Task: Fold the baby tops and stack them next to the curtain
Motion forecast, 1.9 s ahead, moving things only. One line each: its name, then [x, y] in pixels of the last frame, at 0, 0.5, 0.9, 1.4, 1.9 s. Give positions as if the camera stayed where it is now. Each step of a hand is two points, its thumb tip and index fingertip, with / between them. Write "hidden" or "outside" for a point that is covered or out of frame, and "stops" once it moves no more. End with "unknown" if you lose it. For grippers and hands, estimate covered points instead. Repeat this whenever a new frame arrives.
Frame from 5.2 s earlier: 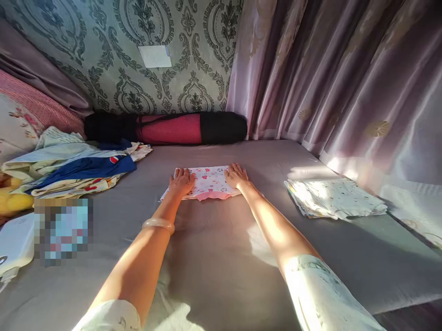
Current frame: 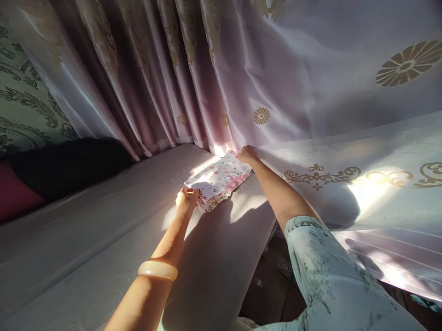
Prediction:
left hand: [198, 190]/[195, 191] [215, 190]/[212, 181] [216, 195]/[214, 185] [213, 207]/[211, 191] [180, 225]/[179, 210]
right hand: [238, 157]/[241, 152] [227, 163]/[227, 164] [227, 167]/[227, 165] [209, 177]/[206, 173] [206, 181]/[203, 179]

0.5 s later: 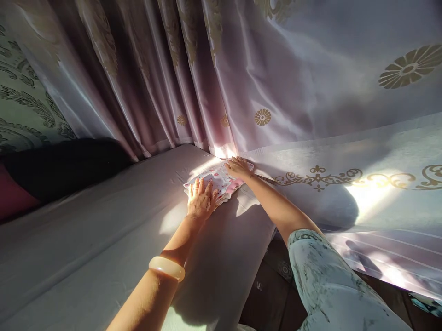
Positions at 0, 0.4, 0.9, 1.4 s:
left hand: [215, 192]/[213, 183] [216, 196]/[214, 186] [213, 208]/[211, 193] [180, 227]/[178, 212]
right hand: [227, 164]/[227, 165] [227, 168]/[227, 167] [209, 178]/[206, 174] [206, 183]/[203, 181]

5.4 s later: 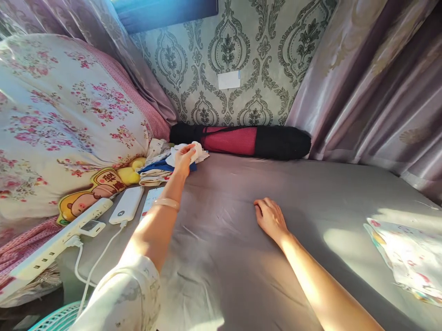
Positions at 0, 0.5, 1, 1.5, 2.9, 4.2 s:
white long-sleeved baby top with bear print: [188, 154] [208, 168] [224, 178] [236, 185] [277, 206] [275, 200]
left hand: [195, 150]/[194, 146] [232, 167]/[234, 161] [259, 189]/[265, 187] [270, 203]/[276, 191] [270, 187]/[271, 187] [257, 188]/[255, 187]
right hand: [258, 206]/[254, 206] [258, 207]/[254, 206] [270, 196]/[267, 190] [267, 200]/[262, 191] [298, 194]/[296, 195] [296, 183]/[296, 189]

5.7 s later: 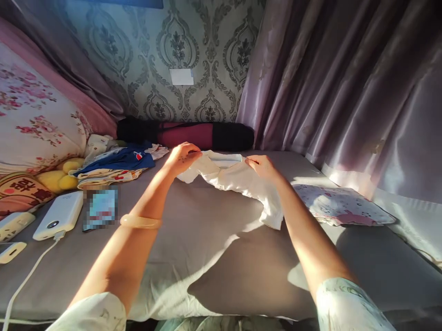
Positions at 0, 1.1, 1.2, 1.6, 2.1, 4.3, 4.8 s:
white long-sleeved baby top with bear print: [228, 174] [217, 149] [219, 144] [220, 155] [219, 146] [216, 200] [215, 202]
left hand: [203, 154]/[203, 156] [193, 115]/[190, 115] [193, 114]/[191, 114] [194, 112]/[193, 113] [195, 111]/[196, 113] [198, 165]/[198, 168] [200, 167]/[200, 167]
right hand: [246, 161]/[248, 169] [247, 118]/[245, 120] [248, 118]/[246, 121] [250, 119]/[246, 122] [248, 119]/[244, 122] [236, 166]/[237, 170] [234, 169]/[233, 171]

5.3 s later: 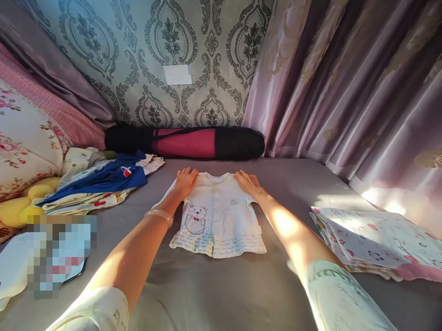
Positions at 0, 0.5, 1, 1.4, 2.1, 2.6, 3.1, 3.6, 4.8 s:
left hand: [197, 174]/[198, 175] [200, 176]/[202, 180] [203, 176]/[202, 175] [203, 176]/[200, 174] [241, 188]/[245, 185] [243, 188]/[244, 182] [240, 186]/[245, 182] [244, 188]/[244, 182] [244, 188]/[243, 181]
right hand: [236, 177]/[234, 177] [232, 174]/[230, 178] [231, 175]/[231, 176] [230, 175]/[230, 174] [269, 213]/[270, 205] [282, 193]/[274, 189] [286, 195]/[288, 196] [292, 194]/[289, 189] [263, 195]/[263, 188]

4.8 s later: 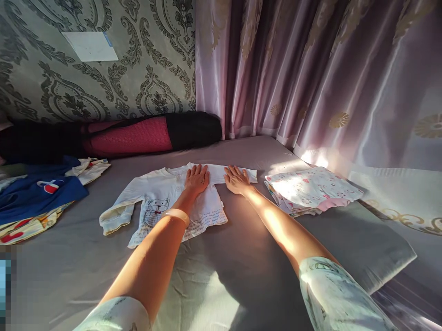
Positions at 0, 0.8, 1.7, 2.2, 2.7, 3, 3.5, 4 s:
left hand: [207, 173]/[206, 166] [170, 180]/[169, 173] [122, 189]/[120, 183] [118, 200]/[110, 197] unknown
right hand: [225, 176]/[225, 169] [204, 175]/[204, 166] [180, 174]/[186, 164] [151, 182]/[157, 173] stops

